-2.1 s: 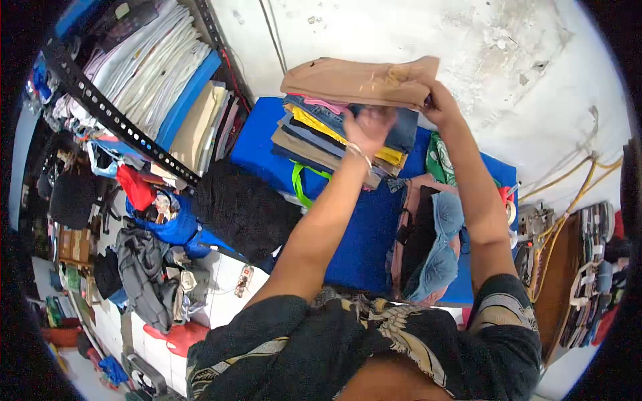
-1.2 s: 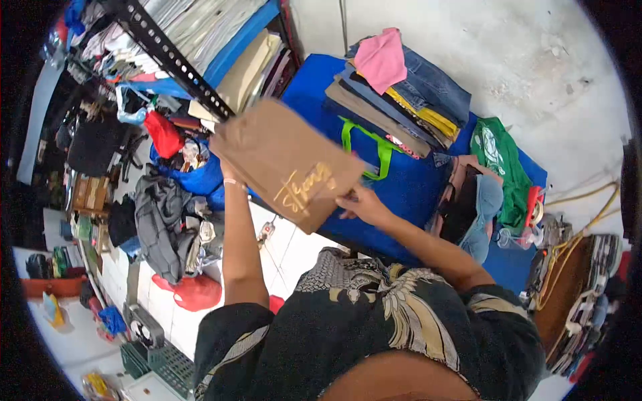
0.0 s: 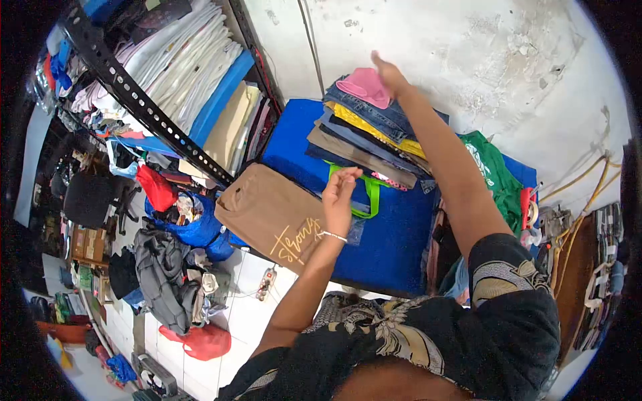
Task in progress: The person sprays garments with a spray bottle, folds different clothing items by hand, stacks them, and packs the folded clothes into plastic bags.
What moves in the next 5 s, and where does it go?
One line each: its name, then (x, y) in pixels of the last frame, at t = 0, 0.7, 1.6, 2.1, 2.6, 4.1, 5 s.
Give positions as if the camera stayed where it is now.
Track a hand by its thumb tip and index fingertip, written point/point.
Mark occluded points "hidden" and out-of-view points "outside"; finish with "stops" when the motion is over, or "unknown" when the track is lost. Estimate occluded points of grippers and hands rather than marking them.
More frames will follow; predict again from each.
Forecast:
brown T-shirt with gold lettering: (271, 216) (271, 216) (271, 216) (271, 216) (271, 216) (277, 217) (459, 268)
folded blue jeans: (386, 113) (418, 107) (481, 258) (494, 261) stops
small pink garment: (365, 87) (363, 87) (478, 206) (480, 205) (484, 201) stops
clear spray bottle: (532, 237) (532, 237) (532, 237) (532, 237) (518, 239) (508, 249) (511, 244)
left hand: (350, 176)/(354, 170) (371, 130)/(396, 135) (452, 201)/(452, 190) (486, 225)/(492, 199) (496, 207)/(499, 205) (331, 239)/(318, 220) (428, 283)/(415, 259)
right hand: (376, 59)/(381, 61) (444, 91)/(441, 90) (490, 286)/(489, 275) (462, 272)/(478, 245) (519, 235)/(532, 220) (518, 248)/(530, 234) (478, 259)/(445, 249)

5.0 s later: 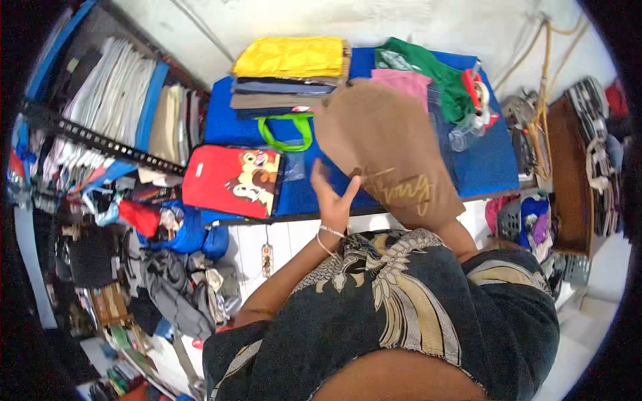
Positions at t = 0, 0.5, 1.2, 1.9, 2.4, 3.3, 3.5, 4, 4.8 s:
brown T-shirt with gold lettering: (386, 150) (414, 129) (412, 127) (412, 127) (412, 127) hidden hidden hidden hidden
clear spray bottle: (468, 130) (468, 130) (471, 150) (476, 139) (483, 129) stops
red chipmunk T-shirt: (232, 180) (232, 180) (232, 180) (229, 178) (200, 158) (414, 127) (364, 98) stops
navy plaid shorts: hidden hidden hidden hidden (241, 177) (241, 177) (241, 177) (221, 181) (394, 116)
left hand: (358, 177)/(332, 156) (394, 157)/(384, 149) (414, 81)/(404, 74) (276, 179)/(257, 169) (194, 160)/(199, 158) (391, 136)/(374, 124) (310, 154)/(285, 143) (271, 177)/(260, 165) (377, 150)/(364, 133)
right hand: (391, 128)/(348, 131) (445, 138)/(445, 138) (477, 125)/(472, 114) (479, 130)/(487, 114) (367, 134)/(340, 138) (440, 126)/(445, 111) (448, 117)/(461, 97) (319, 179)/(313, 179) (434, 98)/(390, 104)

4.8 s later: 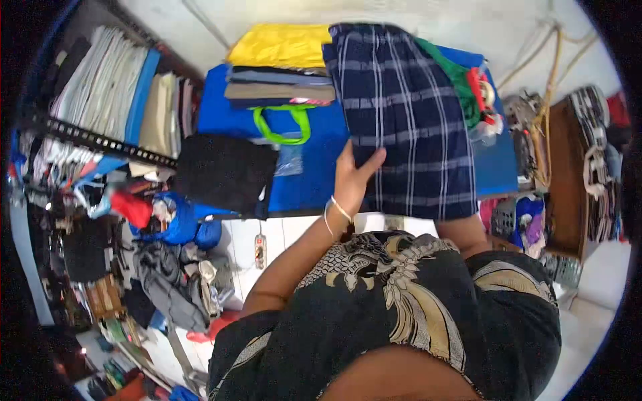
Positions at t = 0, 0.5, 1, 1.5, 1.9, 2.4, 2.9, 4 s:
clear spray bottle: (487, 128) (487, 128) (479, 141) (489, 164) (480, 143) (488, 125) stops
navy plaid shorts: (403, 120) (426, 126) (419, 121) (419, 121) (419, 121) (419, 121) (419, 121) hidden
plain black garment: (226, 173) (226, 173) (226, 173) (226, 173) (217, 168) (211, 170) (226, 172) (433, 117)
left hand: (381, 153)/(367, 133) (402, 140)/(380, 112) (418, 74)/(429, 68) (349, 93)/(350, 74) (271, 172)/(248, 159) (251, 166)/(242, 160) (263, 189)/(256, 176) (409, 127)/(395, 109)
right hand: (445, 102)/(399, 105) (463, 126)/(474, 108) (484, 131)/(485, 113) (493, 164)/(479, 142) (486, 136)/(492, 123) (369, 107)/(361, 96) (240, 144)/(224, 159) (463, 104)/(452, 101)

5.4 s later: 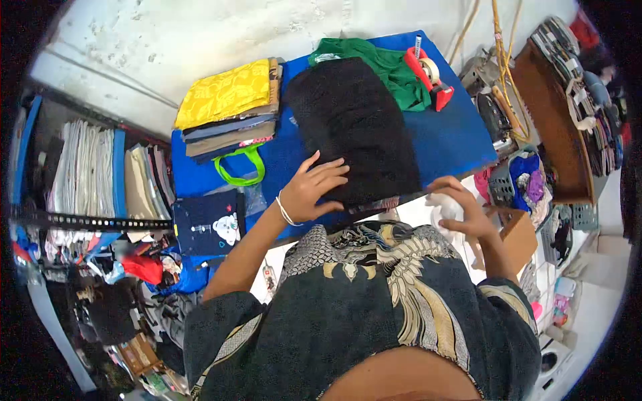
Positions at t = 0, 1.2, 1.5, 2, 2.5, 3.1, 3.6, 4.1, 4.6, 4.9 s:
clear spray bottle: (447, 216) (431, 118) (431, 118) (431, 118) (431, 118) (431, 118) (454, 160) (444, 136) (430, 110) (427, 104)
navy teddy bear shirt: (210, 223) (328, 153) (380, 116) (356, 134) (347, 137) stops
left hand: (336, 205)/(342, 181) (246, 237)/(215, 203) (314, 166)/(295, 135) (330, 150)/(318, 133) (349, 95)/(340, 69) (359, 88)/(350, 66) (357, 70)/(372, 64) (265, 110)/(255, 94) (237, 222)/(220, 218) (228, 224)/(209, 217)
right hand: (443, 224)/(436, 198) (268, 167)/(241, 190) (358, 118)/(318, 125) (397, 120)/(399, 119) (338, 162)/(347, 113) (436, 114)/(459, 96) (443, 154)/(433, 139) (447, 147)/(424, 125) (433, 107)/(443, 87) (404, 102)/(428, 79)

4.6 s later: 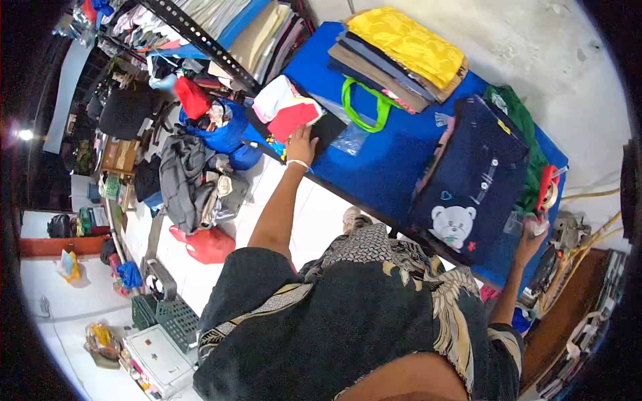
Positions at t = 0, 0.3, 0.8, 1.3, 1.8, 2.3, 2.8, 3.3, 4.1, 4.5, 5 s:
red and white folded underwear: (294, 119) (293, 117) (306, 104) (448, 167) (498, 146) stops
pale blue and pink folded underwear: (274, 97) (274, 97) (274, 97) (274, 97) (274, 97) (275, 97) (325, 79) (494, 207) (459, 209) stops
black T-shirt with blue and yellow print: (319, 130) (319, 130) (319, 130) (319, 130) (319, 130) (319, 130) (319, 130) (319, 130) (292, 123) (273, 96) (443, 177)
left hand: (319, 142)/(309, 125) (310, 136)/(301, 115) (301, 114)/(298, 110) (452, 149)/(465, 138) (373, 127)/(367, 112) (291, 108)/(284, 91) (319, 81)/(328, 72) (464, 198)/(464, 181) (327, 151)/(315, 129) (277, 106)/(282, 102) (396, 163)/(395, 131)
right hand: (529, 224)/(546, 220) (532, 212)/(556, 216) (374, 183)/(380, 166) (468, 179)/(451, 153) (478, 152)/(508, 134) (458, 144)/(492, 122) (404, 138)/(376, 132) (534, 214)/(517, 185) (471, 203)/(505, 187) (338, 133)/(322, 139) (489, 168)/(457, 148)

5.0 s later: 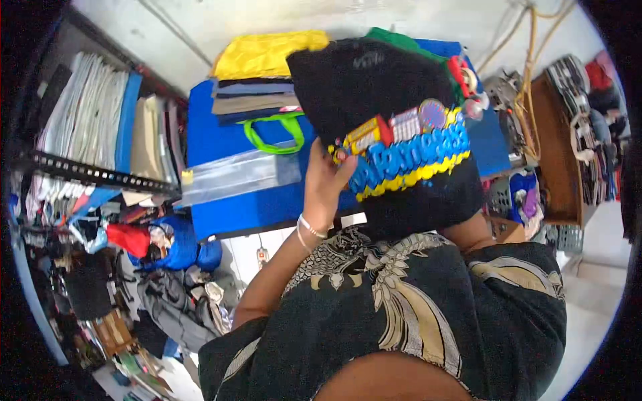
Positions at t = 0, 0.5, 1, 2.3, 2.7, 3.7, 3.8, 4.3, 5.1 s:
clear spray bottle: (475, 106) (475, 106) (475, 106) (475, 106) (475, 106) (475, 106) (475, 106) (476, 122) (455, 240)
black T-shirt with blue and yellow print: (391, 135) (411, 121) (331, 98) (236, 171) stops
yellow patterned cloth: (261, 54) (261, 54) (261, 54) (260, 49) (404, 40) (403, 112) stops
left hand: (347, 157)/(323, 132) (390, 122)/(371, 106) (291, 118)/(258, 95) (278, 82)/(294, 80) outside (412, 84)/(400, 61) (411, 82)/(396, 59) (408, 163)/(413, 137) (427, 145)/(426, 135)
right hand: (421, 98)/(386, 104) (445, 107)/(447, 105) (367, 56)/(366, 31) (290, 11)/(289, 14) (491, 40)/(468, 27) (400, 137)/(417, 103) (431, 123)/(441, 98) (474, 112)/(475, 98) (450, 241)/(455, 220)

